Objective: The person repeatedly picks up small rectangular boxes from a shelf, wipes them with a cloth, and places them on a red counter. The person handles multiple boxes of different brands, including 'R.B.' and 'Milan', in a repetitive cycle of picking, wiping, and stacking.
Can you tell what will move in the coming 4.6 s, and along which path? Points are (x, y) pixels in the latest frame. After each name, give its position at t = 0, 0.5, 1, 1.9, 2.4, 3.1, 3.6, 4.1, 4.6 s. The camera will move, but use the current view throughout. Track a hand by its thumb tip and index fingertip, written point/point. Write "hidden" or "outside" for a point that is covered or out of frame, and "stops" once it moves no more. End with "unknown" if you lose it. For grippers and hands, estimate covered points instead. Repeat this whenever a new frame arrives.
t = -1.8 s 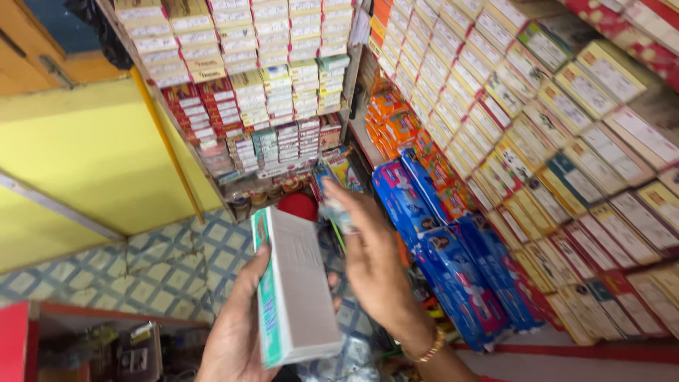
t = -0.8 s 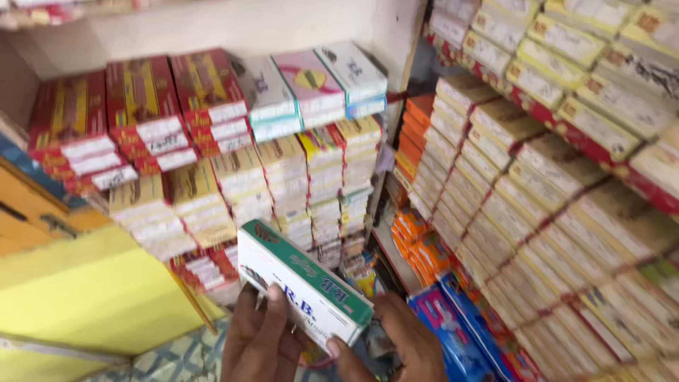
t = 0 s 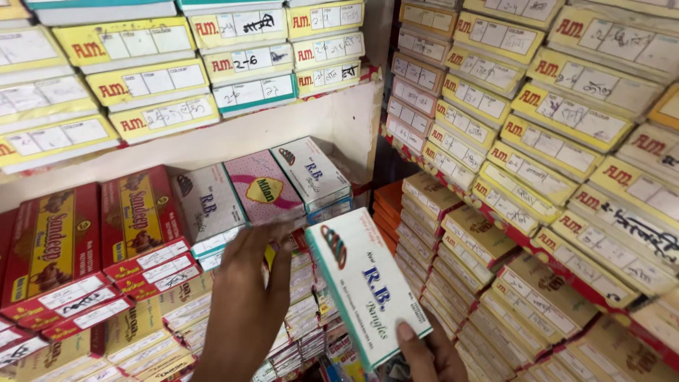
white and teal R.B. bangles box: (367, 284) (335, 251) (215, 199) (219, 194) (228, 203) (228, 203) hidden hidden hidden
small grey-blue wiping cloth: (395, 369) (365, 341) (246, 278) (251, 277) outside outside outside hidden hidden
left hand: (288, 251)/(286, 229) (217, 207)/(235, 170) (210, 254)/(189, 204) (148, 295)/(96, 235) outside/(60, 351) outside outside unknown
right hand: (402, 325)/(407, 296) (368, 286)/(372, 263) (233, 236)/(235, 224) (238, 237)/(245, 221) (246, 355)/(262, 312) outside outside unknown

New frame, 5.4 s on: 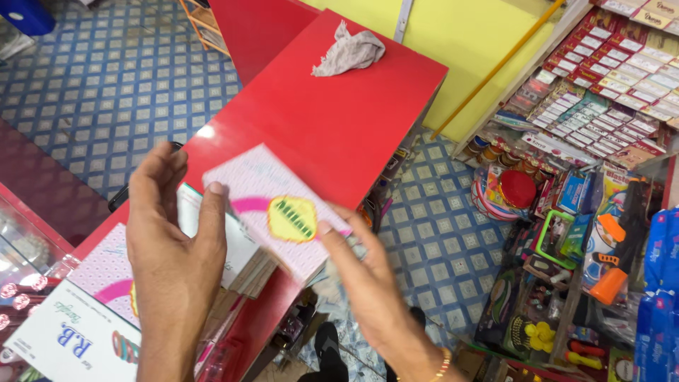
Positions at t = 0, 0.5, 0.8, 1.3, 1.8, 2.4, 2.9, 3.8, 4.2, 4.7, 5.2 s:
small grey-blue wiping cloth: (337, 274) (450, 273) (414, 257) (409, 246) (407, 313) (464, 253) (466, 219) (399, 324) (462, 268) (425, 265) (456, 314)
pink Milan box: (278, 212) (371, 262) (425, 330) (416, 287) (416, 245) (437, 270) (431, 290) (423, 252) (419, 287) (431, 270) (430, 269)
left hand: (221, 191)/(169, 151) (336, 211)/(374, 208) (384, 230)/(426, 222) (385, 206)/(434, 205) (387, 197)/(435, 214) (406, 213)/(436, 225) (427, 232)/(435, 233) (379, 200)/(434, 190) (396, 226)/(423, 229) (388, 217)/(432, 217) (386, 214)/(441, 235)
right hand: (324, 230)/(315, 213) (468, 253)/(459, 230) (426, 254)/(425, 201) (427, 257)/(433, 194) (422, 311)/(411, 250) (456, 261)/(460, 218) (475, 236)/(465, 191) (428, 345)/(395, 304) (461, 275)/(448, 242) (447, 312)/(427, 262) (488, 344)/(455, 297)

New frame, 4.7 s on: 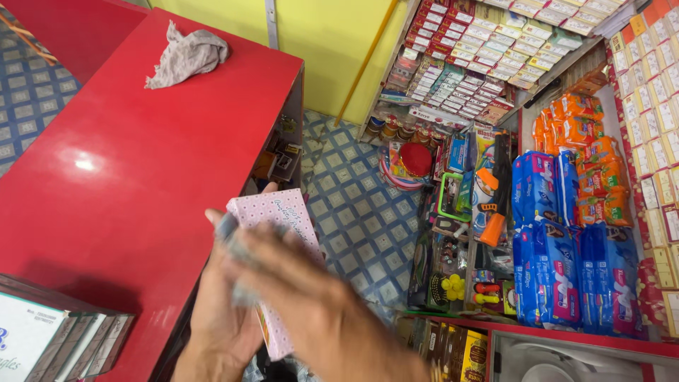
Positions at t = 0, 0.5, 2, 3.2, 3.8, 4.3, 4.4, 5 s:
small grey-blue wiping cloth: (242, 260) (297, 298) (487, 108) hidden outside outside outside outside
pink Milan box: (276, 260) (290, 257) (424, 151) outside outside outside outside outside
left hand: (220, 219)/(275, 206) (235, 214)/(300, 221) (434, 147)/(436, 130) outside outside outside outside outside
right hand: (277, 300)/(240, 257) (334, 316)/(293, 282) (496, 116)/(482, 85) (499, 55)/(492, 54) outside outside outside outside

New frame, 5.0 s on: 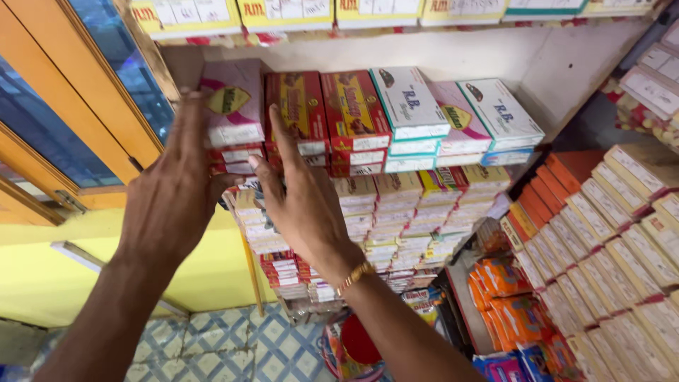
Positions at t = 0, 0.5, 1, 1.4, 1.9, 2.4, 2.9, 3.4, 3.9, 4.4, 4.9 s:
small grey-blue wiping cloth: (262, 204) outside outside outside hidden hidden hidden hidden outside hidden hidden
left hand: (227, 179)/(188, 99) outside outside outside unknown
right hand: (257, 165)/(282, 110) outside/(320, 375) outside outside unknown

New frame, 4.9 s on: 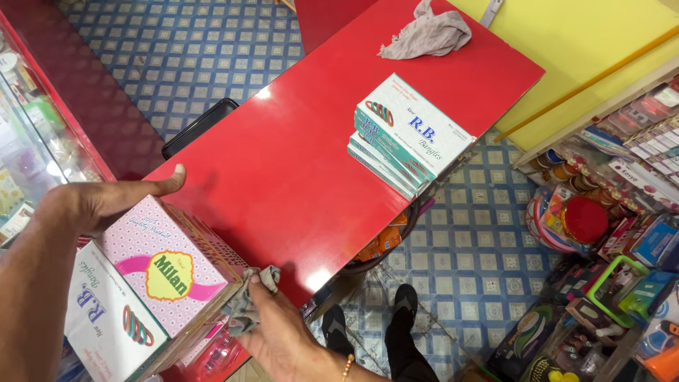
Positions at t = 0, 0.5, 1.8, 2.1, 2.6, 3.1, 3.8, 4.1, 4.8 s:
small grey-blue wiping cloth: (250, 299) (247, 291) (393, 227) (433, 213) (571, 277) outside outside outside outside
stack of assorted pink and yellow bangle boxes: (202, 271) (193, 272) (362, 191) (413, 184) (413, 184) hidden hidden hidden hidden
pink Milan box: (164, 268) (154, 277) (349, 172) (396, 174) (633, 197) outside outside outside outside
left hand: (185, 173)/(173, 233) (182, 184)/(176, 250) (312, 110)/(288, 112) (342, 141)/(326, 113) (499, 187)/(487, 153) outside outside outside outside
right hand: (256, 278)/(235, 282) (234, 288)/(217, 287) (404, 214)/(391, 202) (398, 197)/(400, 178) (563, 249)/(542, 233) outside outside outside outside

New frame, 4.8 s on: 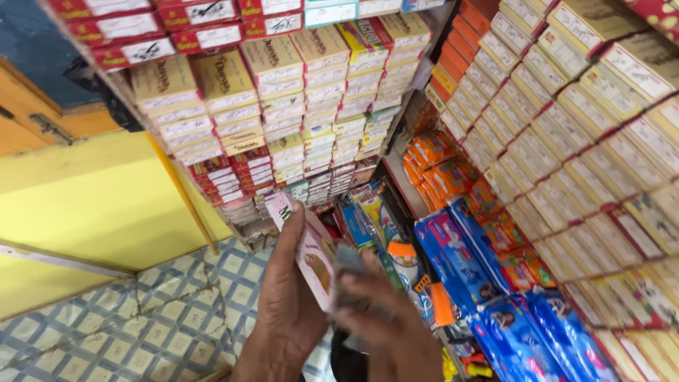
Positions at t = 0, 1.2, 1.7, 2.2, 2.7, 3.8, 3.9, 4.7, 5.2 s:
small grey-blue wiping cloth: (353, 281) (371, 139) (361, 178) (238, 72) outside (133, 73) (155, 105) outside outside
pink Milan box: (308, 253) (322, 144) (267, 89) outside outside outside outside hidden hidden
left hand: (295, 210)/(337, 238) (290, 130)/(298, 134) (224, 50)/(237, 62) outside outside (67, 112)/(9, 57) (109, 150)/(62, 99) outside outside
right hand: (339, 334)/(329, 319) (363, 131)/(350, 113) (378, 176)/(354, 163) (240, 24)/outside outside (110, 2)/(111, 17) (142, 45)/(137, 56) outside outside

